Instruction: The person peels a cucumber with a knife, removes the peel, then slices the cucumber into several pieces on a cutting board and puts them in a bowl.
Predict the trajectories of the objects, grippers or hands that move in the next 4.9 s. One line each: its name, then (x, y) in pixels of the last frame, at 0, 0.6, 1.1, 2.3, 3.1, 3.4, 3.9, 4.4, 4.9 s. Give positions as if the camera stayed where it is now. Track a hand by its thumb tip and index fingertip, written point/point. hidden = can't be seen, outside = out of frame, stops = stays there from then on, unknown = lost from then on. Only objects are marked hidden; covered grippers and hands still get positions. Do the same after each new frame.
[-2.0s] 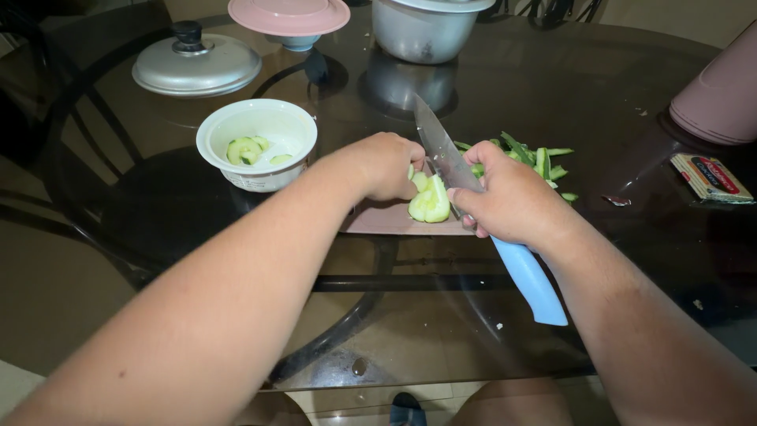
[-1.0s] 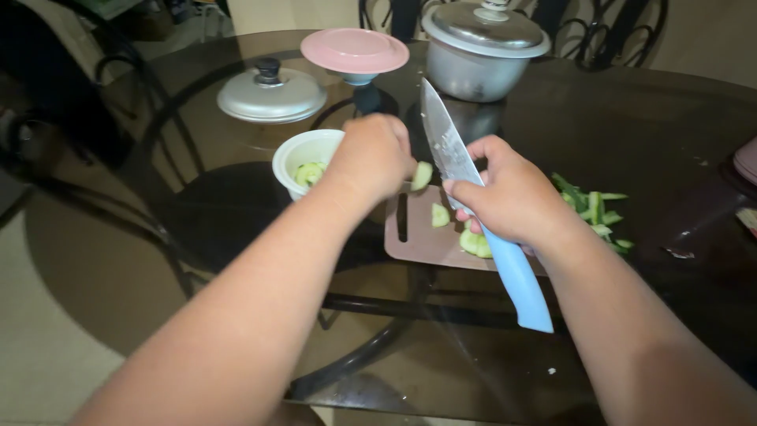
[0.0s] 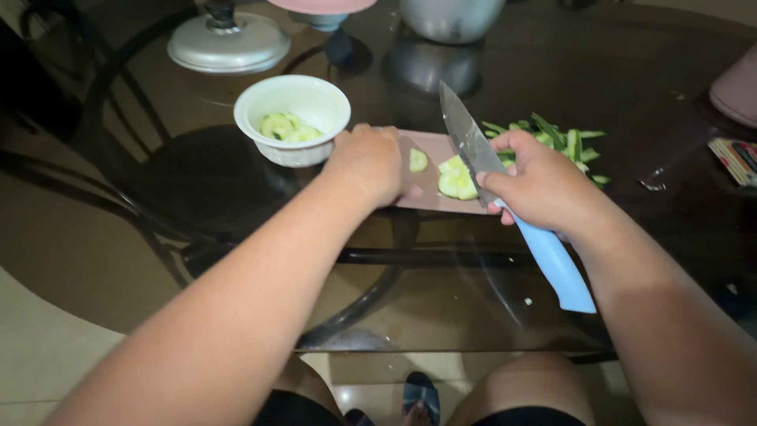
kitchen knife with light blue handle: (506, 196) (502, 198) (504, 195) (492, 176) (525, 195) (527, 197) (484, 170) (473, 153) (459, 149)
bunch of pale cucumber slices: (457, 182) (457, 182) (457, 182) (414, 104) (288, 128) stops
partly peeled cucumber half: hidden hidden hidden (463, 182) (466, 171) (461, 157) (433, 128) (414, 114) (407, 99)
left hand: (417, 197)/(388, 148) (429, 185)/(425, 156) (435, 160)/(430, 138) (419, 132)/(402, 103) (476, 217)/(451, 139) (479, 191)/(451, 138) (409, 95)/(419, 116) (397, 103)/(420, 102) (364, 60)/(431, 66)
right hand: (477, 175)/(487, 154) (480, 182)/(488, 157) (481, 178)/(490, 153) (463, 156)/(471, 136) (503, 174)/(507, 156) (506, 178)/(511, 156) (460, 150)/(468, 130) (454, 133)/(463, 111) (446, 148)/(447, 82)

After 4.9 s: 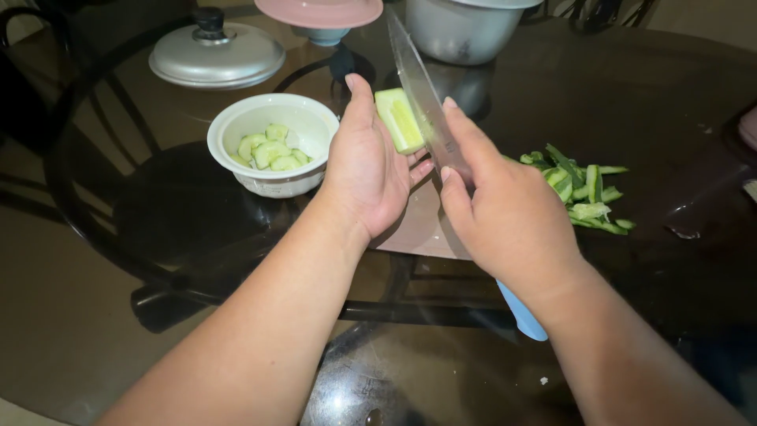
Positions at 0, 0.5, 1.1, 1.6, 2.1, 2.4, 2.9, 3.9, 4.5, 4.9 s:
kitchen knife with light blue handle: (461, 181) (456, 170) (458, 179) (459, 182) (470, 169) (447, 177) (443, 180) (461, 172) (463, 177) (460, 179)
partly peeled cucumber half: (400, 121) (405, 104) (409, 109) (413, 108) (403, 103) (396, 108) (385, 100) (399, 104) (407, 97) (399, 91)
left hand: (352, 74)/(431, 82) (360, 58)/(427, 78) (370, 69)/(434, 86) (379, 68)/(439, 88) (354, 61)/(417, 79) (352, 64)/(417, 70) (411, 71)/(418, 87) (337, 55)/(412, 73) (393, 45)/(434, 56) (327, 42)/(440, 51)
right hand: (445, 179)/(449, 102) (441, 172)/(448, 88) (442, 178)/(453, 95) (442, 173)/(451, 86) (455, 171)/(474, 86) (430, 179)/(433, 89) (432, 189)/(427, 108) (445, 171)/(460, 88) (437, 169)/(452, 95) (437, 166)/(446, 88)

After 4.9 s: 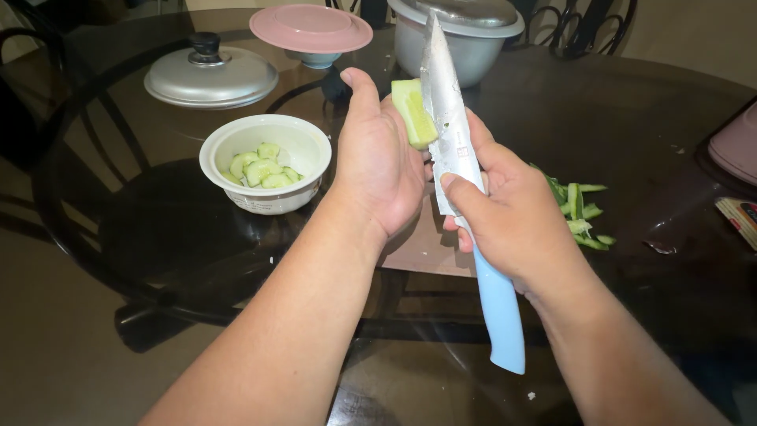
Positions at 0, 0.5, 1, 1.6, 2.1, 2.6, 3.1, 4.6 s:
kitchen knife with light blue handle: (466, 195) (463, 200) (462, 206) (468, 187) (471, 189) (473, 196) (609, 190) (498, 283)
partly peeled cucumber half: (413, 114) (419, 116) (421, 124) (422, 127) (435, 132) (443, 122) (554, 89) (413, 200)
left hand: (345, 68)/(446, 79) (381, 79)/(436, 91) (399, 84)/(435, 91) (383, 82)/(444, 99) (410, 84)/(449, 98) (427, 85)/(459, 103) (575, 69)/(558, 97) (422, 217)/(402, 192)
right hand: (446, 182)/(452, 112) (440, 187)/(448, 117) (438, 189)/(444, 121) (452, 190)/(468, 108) (452, 184)/(474, 102) (453, 171)/(463, 105) (593, 160)/(598, 97) (488, 267)/(476, 216)

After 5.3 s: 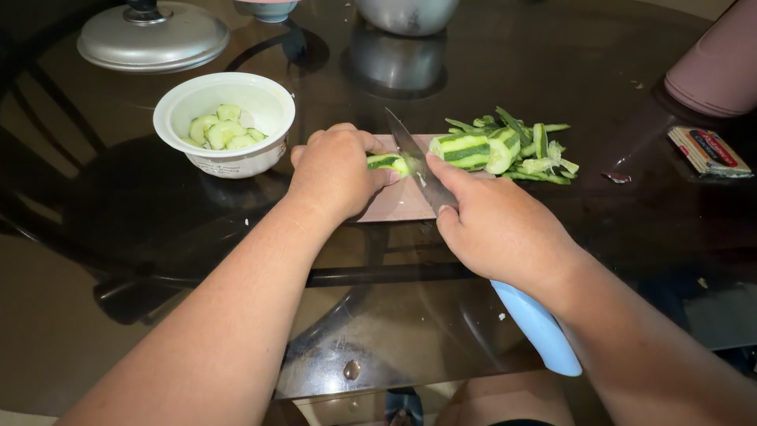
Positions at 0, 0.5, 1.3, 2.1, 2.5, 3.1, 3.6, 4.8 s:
kitchen knife with light blue handle: (459, 225) (457, 213) (455, 224) (447, 230) (458, 225) (442, 233) (455, 228) (448, 235)
left hand: (394, 180)/(385, 158) (394, 185)/(382, 160) (389, 189)/(380, 165) (386, 184)/(371, 166) (388, 183)/(367, 157) (382, 188)/(367, 166) (375, 179)/(364, 157) (377, 182)/(357, 132)
right hand: (447, 208)/(433, 155) (436, 193)/(422, 146) (436, 206)/(419, 156) (435, 214)/(419, 161) (444, 208)/(429, 156) (430, 216)/(412, 162) (439, 212)/(421, 151) (433, 218)/(409, 156)

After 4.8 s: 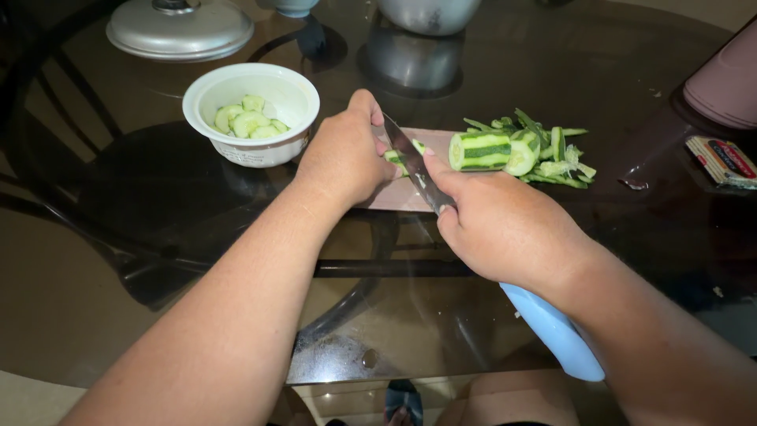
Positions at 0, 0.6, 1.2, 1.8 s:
kitchen knife with light blue handle: (462, 228) (461, 217) (482, 205) (499, 210)
partly peeled cucumber half: (399, 160) (402, 157) (412, 160) (431, 162)
left hand: (392, 174)/(375, 124) (393, 179)/(389, 119) (403, 175)/(391, 115) (440, 179)/(430, 143)
right hand: (449, 211)/(426, 149) (440, 202)/(433, 129) (453, 173)/(454, 144) (481, 187)/(488, 160)

